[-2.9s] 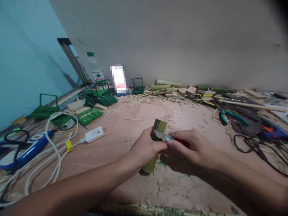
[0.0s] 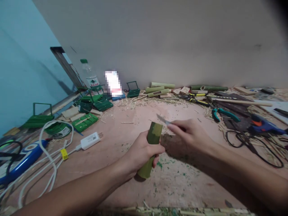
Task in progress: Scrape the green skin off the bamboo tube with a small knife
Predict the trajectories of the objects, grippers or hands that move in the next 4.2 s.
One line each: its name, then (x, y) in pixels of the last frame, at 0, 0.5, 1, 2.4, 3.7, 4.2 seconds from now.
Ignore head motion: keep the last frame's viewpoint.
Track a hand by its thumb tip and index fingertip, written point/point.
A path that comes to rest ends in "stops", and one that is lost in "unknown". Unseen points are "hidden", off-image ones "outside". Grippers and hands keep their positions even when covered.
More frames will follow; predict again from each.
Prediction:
small knife with red handle: (171, 124) (170, 128) (167, 135) (167, 134) (166, 138) (166, 135)
left hand: (168, 150)/(161, 143) (167, 143)/(161, 135) (167, 147)/(161, 138) (165, 148)/(161, 140) (165, 145)/(162, 139) (164, 145)/(159, 137)
right hand: (167, 125)/(176, 137) (167, 130)/(176, 141) (164, 138)/(171, 147) (165, 134)/(172, 142) (163, 141)/(171, 149) (163, 135)/(170, 145)

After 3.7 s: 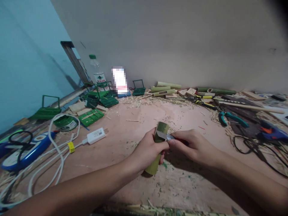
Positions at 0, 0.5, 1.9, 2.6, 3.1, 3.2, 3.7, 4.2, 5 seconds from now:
small knife with red handle: (172, 138) (173, 135) (173, 137) (172, 136) (173, 130) (176, 124) (178, 125) (173, 138) (185, 116)
left hand: (172, 145)/(168, 139) (170, 145)/(165, 137) (170, 145)/(166, 137) (167, 146)/(165, 137) (167, 142)/(164, 134) (170, 145)/(165, 135) (173, 148)/(168, 139) (171, 145)/(168, 139) (175, 150)/(168, 142)
right hand: (169, 141)/(177, 150) (169, 135)/(176, 146) (170, 140)/(176, 149) (170, 138)/(178, 146) (170, 131)/(177, 141) (175, 123)/(181, 134) (175, 128)/(184, 139) (170, 140)/(178, 149) (181, 115)/(188, 127)

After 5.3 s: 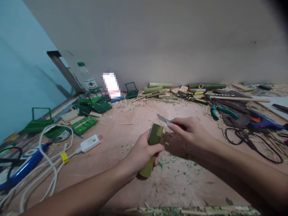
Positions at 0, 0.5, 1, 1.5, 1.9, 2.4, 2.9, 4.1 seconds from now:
small knife with red handle: (171, 123) (166, 136) (165, 134) (173, 119) (169, 128) (166, 137) (167, 129) (165, 136)
left hand: (167, 148)/(161, 139) (165, 146)/(161, 139) (163, 146)/(159, 138) (168, 150)/(162, 141) (167, 144)/(162, 135) (165, 143)/(160, 137) (162, 143)/(158, 134) (163, 142)/(157, 133)
right hand: (167, 125)/(179, 134) (163, 139)/(171, 146) (163, 136)/(171, 144) (169, 121)/(178, 130) (166, 131)/(174, 139) (163, 141)/(172, 147) (163, 133)/(171, 141) (162, 140)/(171, 147)

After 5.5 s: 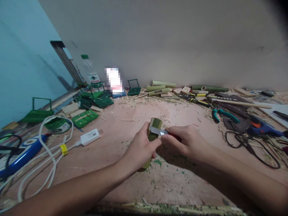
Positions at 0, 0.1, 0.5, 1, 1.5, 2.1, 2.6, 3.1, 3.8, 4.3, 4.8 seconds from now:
green bamboo tube: (150, 144) (151, 144) (150, 145) (157, 153) (149, 143) (150, 144) (150, 144) (150, 144) (155, 150) (152, 147) (152, 146)
small knife with red handle: (166, 133) (166, 133) (169, 127) (183, 111) (171, 124) (167, 135) (167, 135) (167, 133) (179, 113) (175, 117) (168, 133)
left hand: (164, 138)/(157, 133) (164, 137)/(158, 133) (162, 139)/(159, 130) (171, 149)/(165, 136) (164, 138)/(159, 129) (167, 139)/(159, 131) (165, 140)/(158, 132) (165, 140)/(158, 132) (170, 148)/(166, 137) (169, 141)/(161, 132) (168, 139)/(160, 133)
right hand: (163, 136)/(171, 144) (163, 136)/(172, 144) (166, 129)/(173, 138) (176, 111)/(182, 122) (168, 126)/(178, 135) (164, 138)/(172, 144) (163, 137)/(169, 145) (163, 136)/(169, 143) (176, 113)/(182, 124) (172, 117)/(179, 128) (165, 137)/(171, 144)

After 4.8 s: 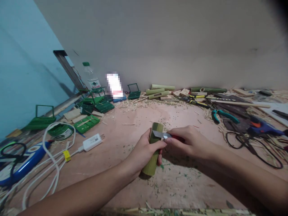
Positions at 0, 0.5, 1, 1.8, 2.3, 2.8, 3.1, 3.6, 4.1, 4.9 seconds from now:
small knife with red handle: (169, 136) (169, 134) (178, 117) (170, 139) (169, 138) (171, 136) (172, 131) (173, 125) (170, 137) (172, 137)
left hand: (169, 142)/(161, 136) (169, 144)/(163, 136) (173, 144)/(164, 137) (168, 147)/(163, 139) (166, 146)/(163, 138) (167, 147)/(164, 138) (169, 149)/(165, 140) (168, 142)/(163, 137) (170, 144)/(164, 137) (169, 145)/(164, 141)
right hand: (166, 140)/(172, 146) (167, 135)/(173, 143) (174, 117)/(182, 128) (167, 141)/(164, 127) (167, 141)/(163, 129) (168, 136)/(165, 131) (169, 131)/(168, 132) (172, 126)/(169, 132) (166, 140)/(159, 129) (167, 140)/(164, 133)

